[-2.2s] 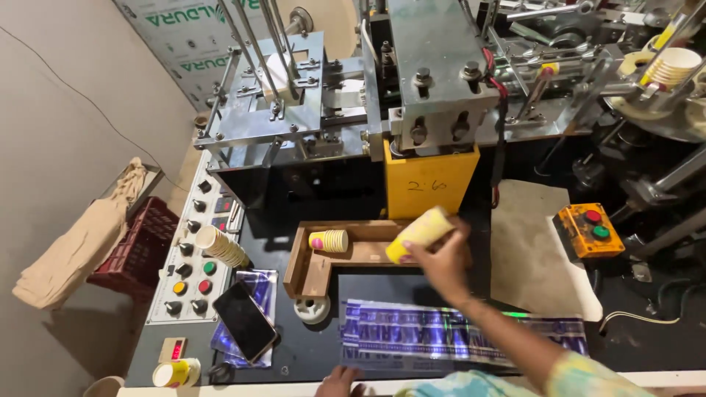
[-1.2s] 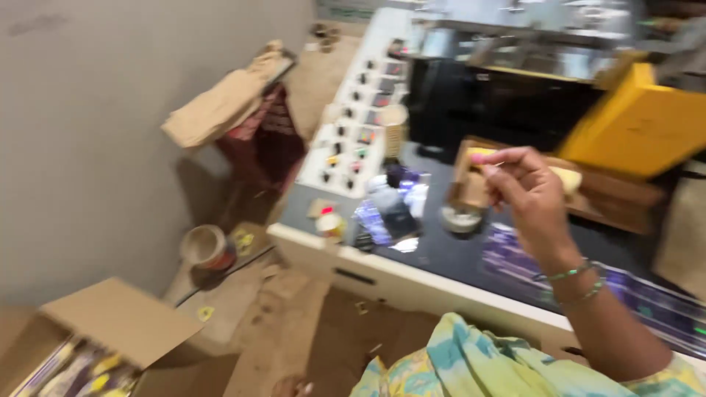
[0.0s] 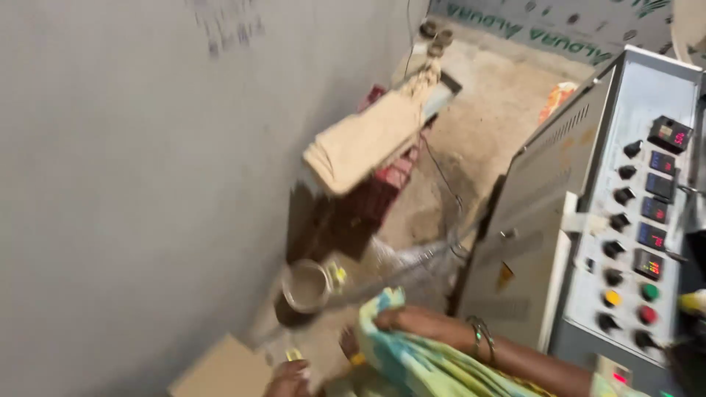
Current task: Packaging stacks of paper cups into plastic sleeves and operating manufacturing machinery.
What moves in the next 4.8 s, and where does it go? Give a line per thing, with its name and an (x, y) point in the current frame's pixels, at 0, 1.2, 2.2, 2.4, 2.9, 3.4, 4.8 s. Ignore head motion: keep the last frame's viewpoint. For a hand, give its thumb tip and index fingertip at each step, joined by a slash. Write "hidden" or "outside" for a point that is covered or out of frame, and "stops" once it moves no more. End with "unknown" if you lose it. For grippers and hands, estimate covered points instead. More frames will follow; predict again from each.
beige cloth: (370, 135) (365, 163) (391, 123) (406, 95) (399, 118) (355, 200) (405, 86)
stack of paper cup blanks: hidden hidden (403, 139) (407, 137) (403, 129) (403, 129) (454, 44)
right hand: (391, 323)/(394, 342) (415, 143)/(413, 136) (413, 151)/(413, 125) (413, 151)/(413, 124) (409, 147)/(416, 117) (405, 150)/(417, 115) (498, 79)/(503, 65)

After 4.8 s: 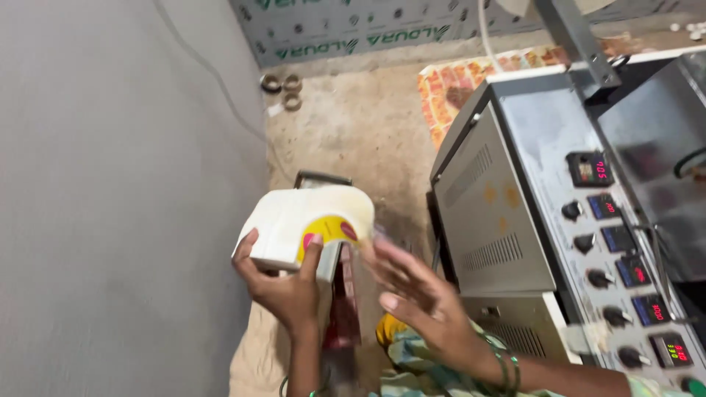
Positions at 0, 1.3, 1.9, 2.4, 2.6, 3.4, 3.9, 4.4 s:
stack of paper cup blanks: (306, 226) (483, 125) (539, 125) (519, 136) (519, 135) (521, 118) (554, 105) (613, 93)
left hand: (320, 240)/(263, 233) (466, 63)/(483, 68) (509, 125)/(551, 95) (496, 143)/(534, 105) (497, 143)/(537, 103) (513, 140)/(520, 104) (531, 98)/(564, 61) (588, 82)/(624, 56)
right hand: (388, 283)/(385, 232) (494, 146)/(525, 100) (531, 136)/(563, 99) (507, 147)/(546, 117) (509, 148)/(547, 117) (515, 111)/(530, 76) (552, 125)/(584, 142) (610, 91)/(601, 105)

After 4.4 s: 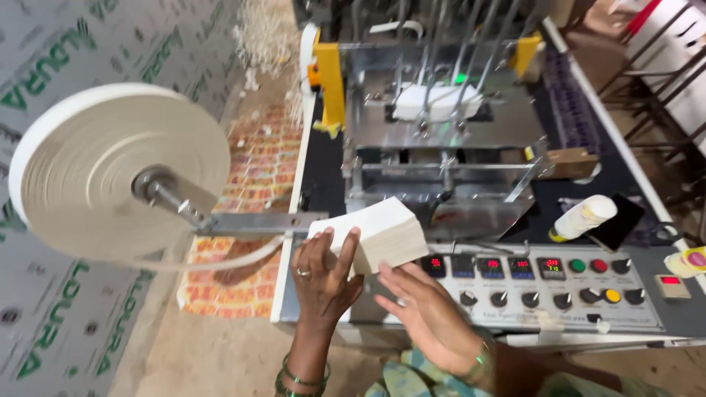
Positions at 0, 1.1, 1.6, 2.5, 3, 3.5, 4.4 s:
stack of paper cup blanks: (373, 235) outside (458, 39) (447, 81) (447, 81) (447, 81) hidden
left hand: (358, 261)/(359, 236) outside (415, 63)/outside (405, 107)/(421, 83) (414, 116)/(412, 115) (327, 364)/(341, 349) outside

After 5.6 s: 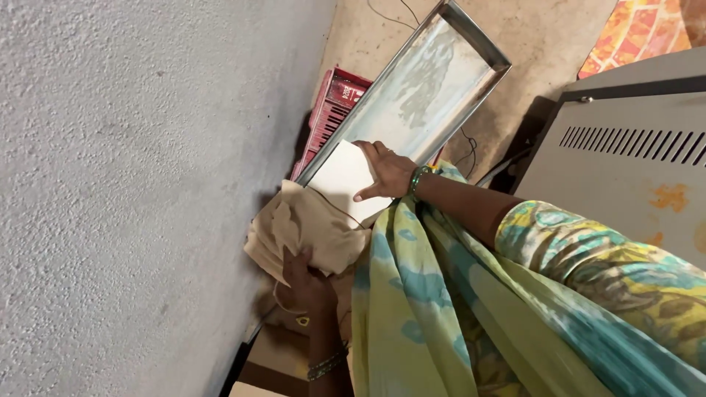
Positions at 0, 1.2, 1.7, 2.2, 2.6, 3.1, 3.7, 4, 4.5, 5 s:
stack of paper cup blanks: (344, 179) (347, 173) (458, 167) outside outside outside outside outside outside outside
left hand: (309, 255)/(305, 249) (348, 215)/(346, 213) (446, 208)/(400, 130) outside outside outside unknown
right hand: (355, 201)/(356, 140) (363, 204)/(365, 141) (469, 198)/(481, 108) outside outside unknown

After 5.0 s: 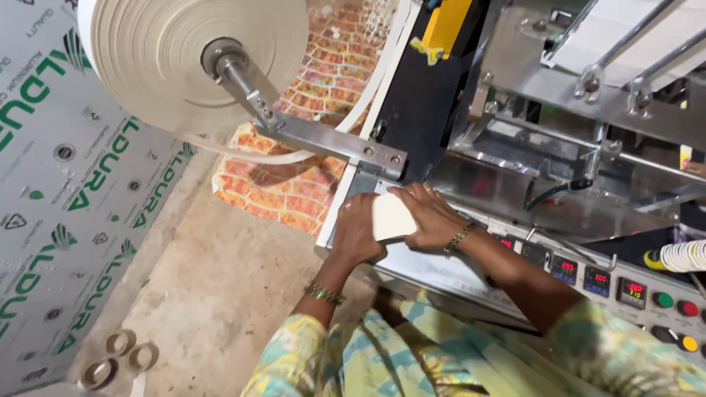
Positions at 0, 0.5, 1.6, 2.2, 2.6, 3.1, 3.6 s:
stack of paper cup blanks: (392, 216) (405, 211) outside outside outside outside outside
right hand: (408, 240)/(393, 186) (428, 235)/(420, 174) unknown

